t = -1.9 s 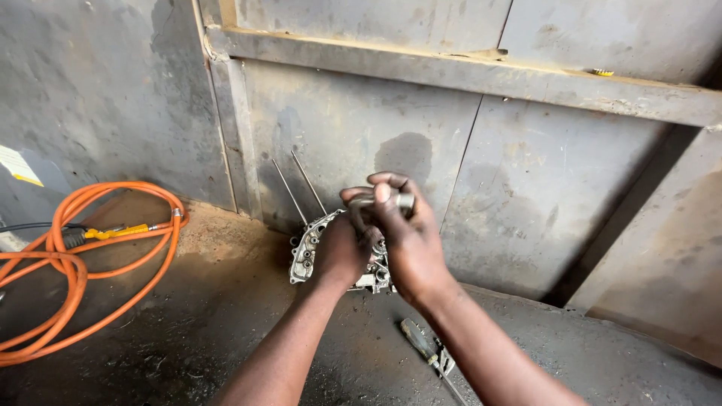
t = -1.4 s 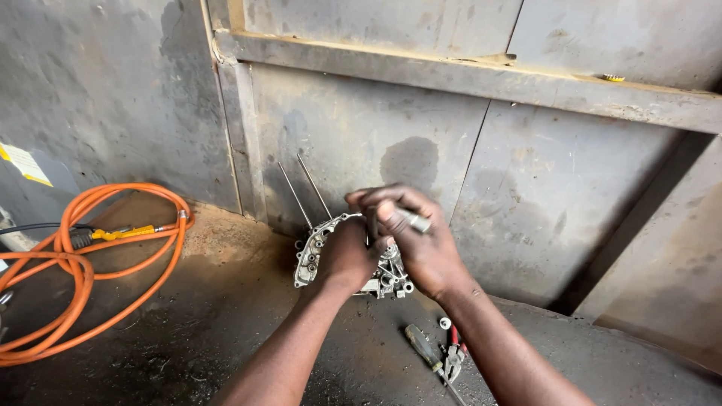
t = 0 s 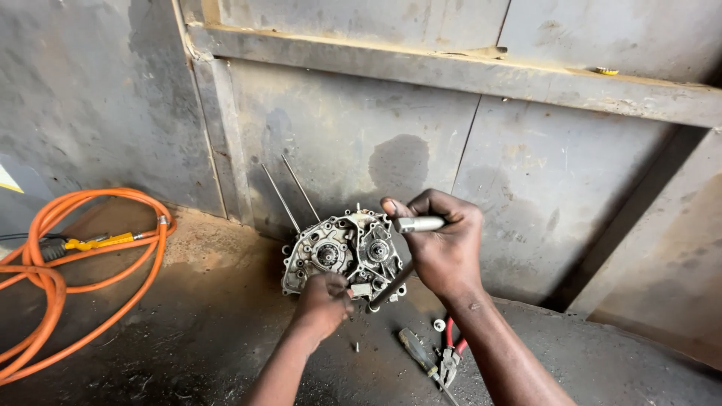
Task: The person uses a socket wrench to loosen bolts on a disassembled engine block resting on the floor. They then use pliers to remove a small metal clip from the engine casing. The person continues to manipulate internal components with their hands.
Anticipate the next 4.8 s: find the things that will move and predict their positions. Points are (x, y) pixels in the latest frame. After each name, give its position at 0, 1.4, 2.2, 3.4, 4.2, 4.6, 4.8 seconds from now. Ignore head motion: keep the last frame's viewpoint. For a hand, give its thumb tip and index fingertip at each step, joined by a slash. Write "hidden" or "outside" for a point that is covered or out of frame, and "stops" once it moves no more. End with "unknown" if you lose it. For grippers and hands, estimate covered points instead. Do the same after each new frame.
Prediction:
L-shaped socket wrench: (404, 271) (390, 297) (395, 292) (383, 287) (372, 288) (394, 288) (404, 293)
left hand: (348, 301)/(350, 289) (362, 350)/(361, 344) (368, 272)/(363, 270) (367, 271)/(369, 271) (362, 287)/(362, 284) (343, 301)/(347, 293) (347, 301)/(347, 295)
right hand: (385, 205)/(400, 226) (419, 239)/(422, 272) (420, 232)/(422, 262) (407, 228)/(408, 257) (393, 225)/(393, 254) (431, 229)/(423, 254) (444, 236)/(438, 264)

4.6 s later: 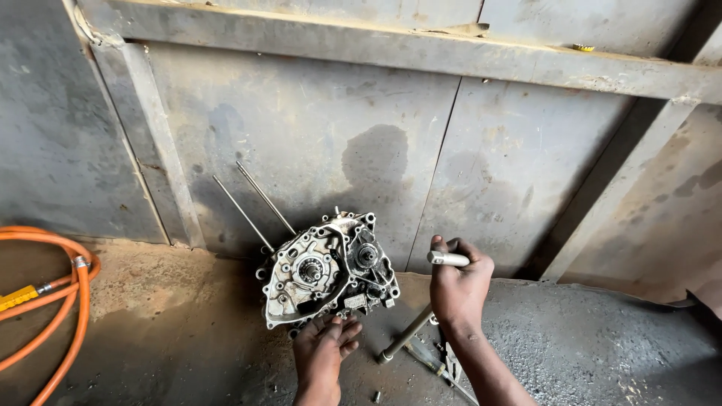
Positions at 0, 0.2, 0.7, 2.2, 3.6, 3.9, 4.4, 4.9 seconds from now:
L-shaped socket wrench: (423, 317) (434, 320) (427, 323) (441, 346) stops
small metal clip: (336, 319) (341, 319) (345, 309) (337, 301) (339, 318) (340, 316) (355, 297) hidden
left hand: (340, 325)/(342, 316) (344, 324)/(343, 318) (350, 308)/(348, 305) (341, 308)/(344, 304) (332, 314)/(335, 313) (337, 324)/(334, 323) (356, 302)/(351, 288) (366, 289)/(365, 286)
right hand: (438, 236)/(435, 266) (454, 243)/(454, 275) (441, 256)/(423, 280) (334, 302)/(341, 306) (343, 325)/(344, 325) (343, 335)/(346, 337) (367, 354)/(369, 352) (372, 381)/(379, 378)

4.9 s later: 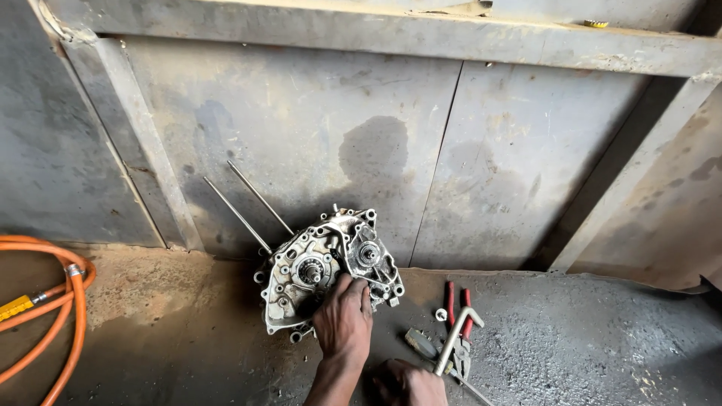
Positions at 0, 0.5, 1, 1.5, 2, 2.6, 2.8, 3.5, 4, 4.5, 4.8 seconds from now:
left hand: (367, 289)/(366, 285) (366, 290)/(364, 288) (365, 299)/(358, 281) (362, 300)/(360, 279) (361, 300)/(360, 278) (361, 303)/(358, 291) (366, 306)/(361, 288) (377, 325)/(364, 288) (367, 335)/(373, 345) (366, 335)/(369, 339) (357, 333)/(365, 331)
right hand: (376, 382)/(384, 378) (378, 384)/(388, 380) (378, 382)/(387, 381) (377, 383)/(384, 381) (378, 383)/(384, 380) (377, 383)/(385, 380) (379, 383)/(392, 387) (380, 382)/(394, 384) (370, 355)/(366, 353) (443, 285)/(454, 300) (449, 290)/(457, 289)

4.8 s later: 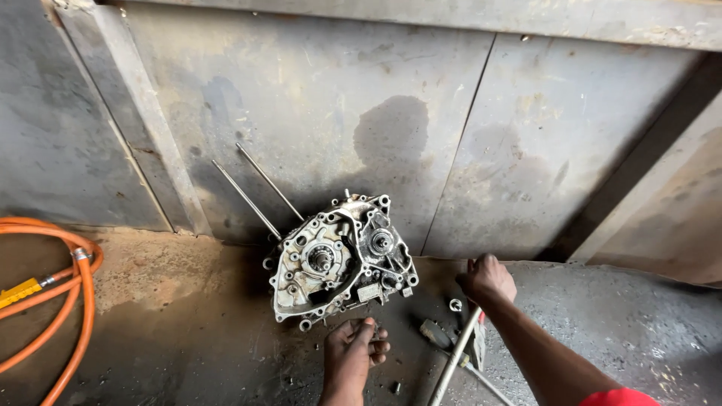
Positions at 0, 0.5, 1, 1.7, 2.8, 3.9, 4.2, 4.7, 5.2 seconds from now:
red-handled pliers: (478, 333) (471, 256) (384, 319) (408, 306) (425, 299) (384, 308) (385, 306) (368, 303) (362, 303)
left hand: (371, 324)/(379, 323) (389, 318)/(402, 328) (348, 297)/(364, 317) (381, 293)/(396, 303) (374, 296)/(375, 299) (352, 297)/(349, 281) (355, 303)/(350, 279) stops
right hand: (464, 282)/(472, 281) (486, 199)/(483, 213) (430, 280)/(437, 289) (450, 284)/(430, 284) (446, 278)/(428, 283) (439, 264)/(412, 279) (430, 264)/(406, 279) (425, 263)/(406, 282) (423, 264)/(406, 285)

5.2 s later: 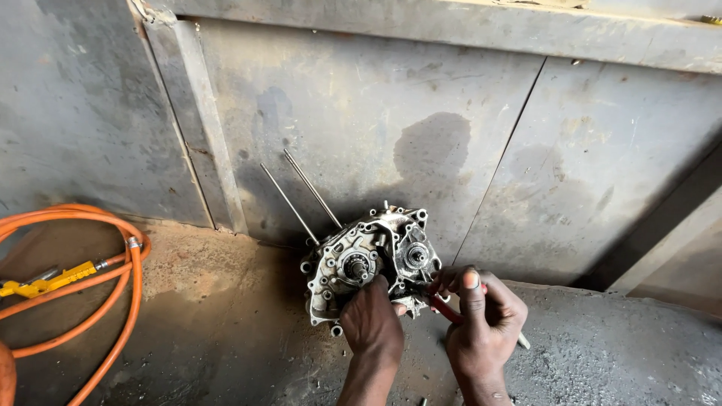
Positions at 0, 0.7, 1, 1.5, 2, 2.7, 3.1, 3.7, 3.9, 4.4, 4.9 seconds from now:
red-handled pliers: (435, 301) (436, 300) (435, 298) (431, 303) (432, 299) (447, 297) (416, 315) (414, 316) (439, 283) (440, 295) (435, 312)
left hand: (383, 310)/(384, 290) (381, 309)/(386, 291) (379, 312)/(385, 292) (381, 309)/(385, 294) (383, 295)/(385, 294) (379, 307)/(382, 292) (392, 290)/(391, 304) (391, 289)/(385, 302) (391, 301)/(380, 286) (390, 306)/(380, 287) (377, 280)/(384, 286)
right hand: (469, 274)/(449, 294) (461, 277)/(444, 294) (466, 268)/(450, 287) (442, 281)/(429, 297) (443, 282)/(426, 294) (461, 261)/(439, 278) (399, 314)/(410, 334) (394, 311)/(401, 331) (449, 261)/(432, 286) (451, 272)/(428, 291) (425, 301)/(414, 316)

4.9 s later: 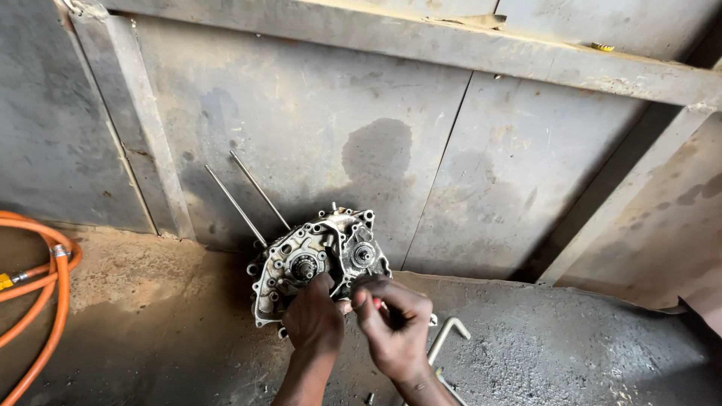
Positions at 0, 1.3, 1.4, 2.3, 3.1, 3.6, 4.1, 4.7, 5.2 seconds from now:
red-handled pliers: (367, 301) (406, 302) (412, 309) (371, 335) (368, 328) (374, 311) (390, 317) (384, 311) (389, 311)
left hand: (322, 279)/(331, 285) (348, 304)/(334, 285) (340, 294)/(333, 292) (342, 262)/(334, 258) (339, 290)/(337, 277) (334, 294)/(342, 287) (345, 294)/(347, 283) (343, 289)/(345, 284) (343, 286)/(344, 281)
right hand: (356, 291)/(349, 307) (454, 245)/(416, 274) (494, 252)/(448, 278) (358, 349)/(353, 329) (377, 333)/(352, 314) (377, 307)/(355, 298) (381, 304)/(418, 326) (380, 305)/(414, 305) (377, 312)/(400, 299)

